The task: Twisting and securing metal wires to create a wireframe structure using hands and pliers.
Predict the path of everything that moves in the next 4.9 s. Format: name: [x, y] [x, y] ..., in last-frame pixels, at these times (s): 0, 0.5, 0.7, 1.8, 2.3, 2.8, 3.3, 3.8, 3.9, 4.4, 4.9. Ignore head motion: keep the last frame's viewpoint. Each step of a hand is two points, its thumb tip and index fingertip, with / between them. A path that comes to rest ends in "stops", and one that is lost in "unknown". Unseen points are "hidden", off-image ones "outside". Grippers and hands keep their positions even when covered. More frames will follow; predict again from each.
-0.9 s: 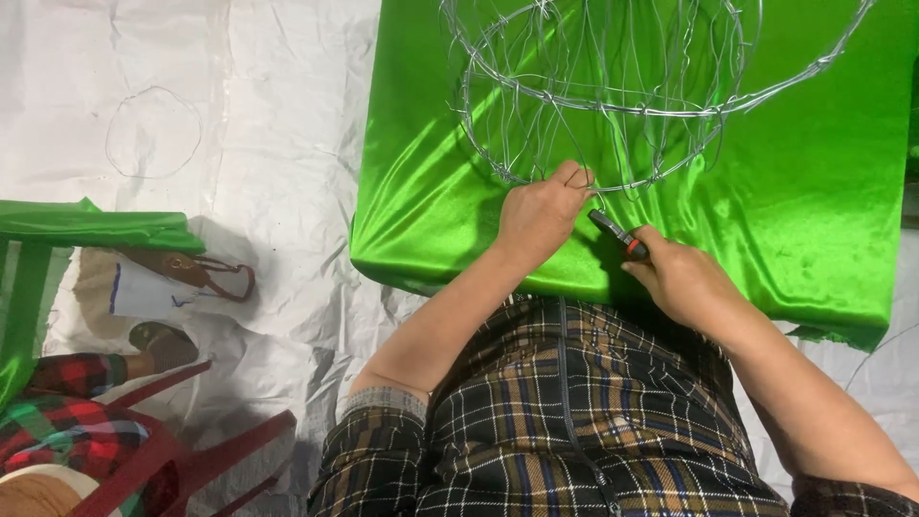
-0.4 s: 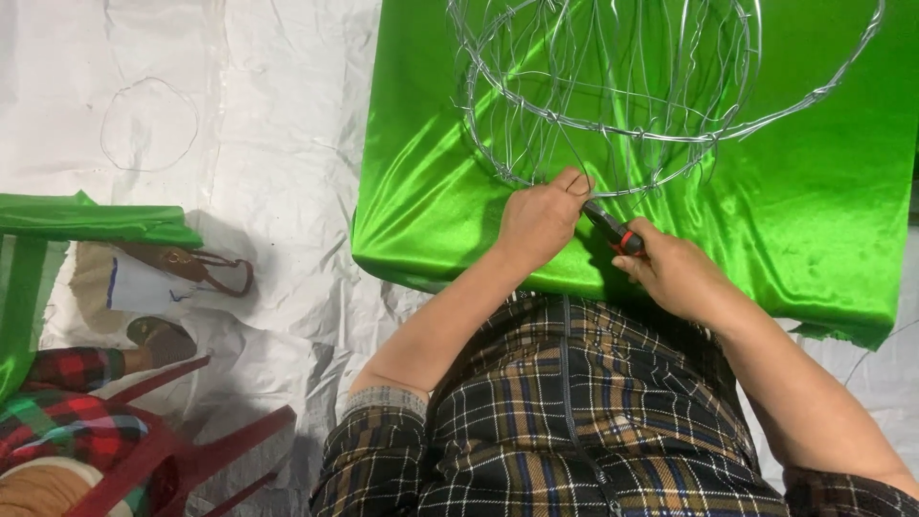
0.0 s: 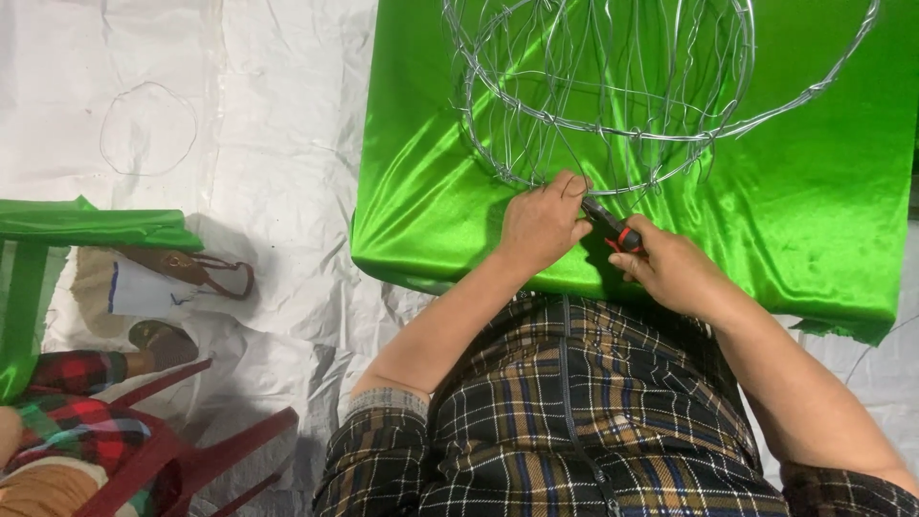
silver wireframe structure: [620, 89] [621, 96] [618, 96] [617, 102] [621, 97] [624, 94] [621, 87] [620, 90] [622, 91] [620, 94] [643, 74]
red-handled pliers: [622, 236] [632, 241] [660, 256] [671, 229] [704, 258] stops
left hand: [587, 217]/[584, 186] [582, 213]/[578, 188] [604, 206]/[576, 191] [610, 210]/[577, 203] [590, 200]/[586, 195] [597, 197]/[598, 194] [599, 197]/[598, 189] [609, 199]/[591, 192] [603, 200]/[592, 192] [593, 204]/[596, 196] [574, 194]/[509, 148]
right hand: [615, 263]/[619, 246] [626, 273]/[626, 253] [667, 275]/[656, 254] [655, 255]/[680, 214] [616, 225]/[609, 192] [620, 200]/[616, 203] [618, 198]/[612, 197] [611, 218]/[617, 191] [610, 215]/[613, 187] [612, 200]/[610, 193] [691, 172]/[677, 170]

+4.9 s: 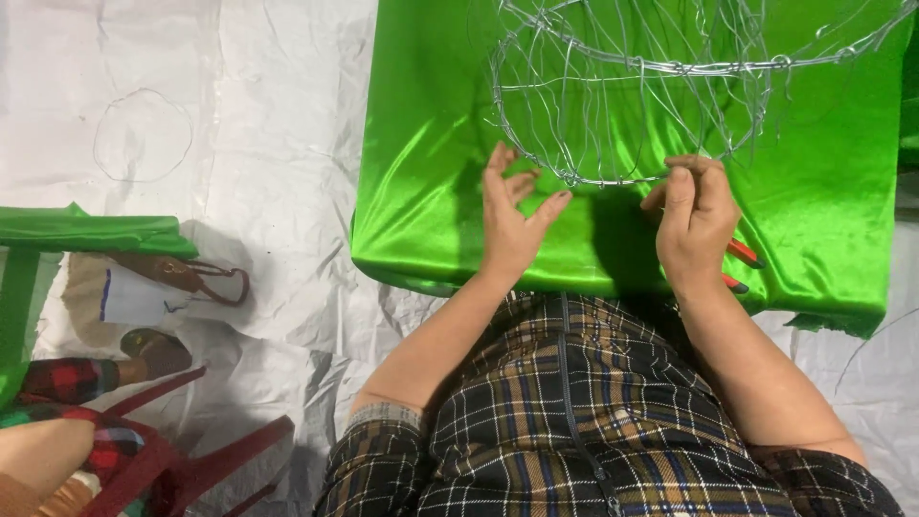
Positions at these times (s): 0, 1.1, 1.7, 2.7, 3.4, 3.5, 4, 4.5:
red-handled pliers: [740, 258] [740, 258] [740, 258] [740, 258] [740, 258] [740, 258] [740, 258] [691, 219]
left hand: [570, 193]/[505, 149] [579, 186]/[581, 187] [526, 158]/[564, 175] [595, 186]/[596, 180] [591, 183]/[601, 182] [590, 182]/[603, 184] [583, 182]/[597, 183] [581, 159]/[591, 156]
right hand: [684, 169]/[670, 168] [647, 182]/[656, 168] [643, 186]/[647, 167] [616, 191]/[621, 186] [629, 186]/[624, 192] [629, 187]/[628, 189] [614, 213]/[616, 204] [671, 254]/[681, 209]

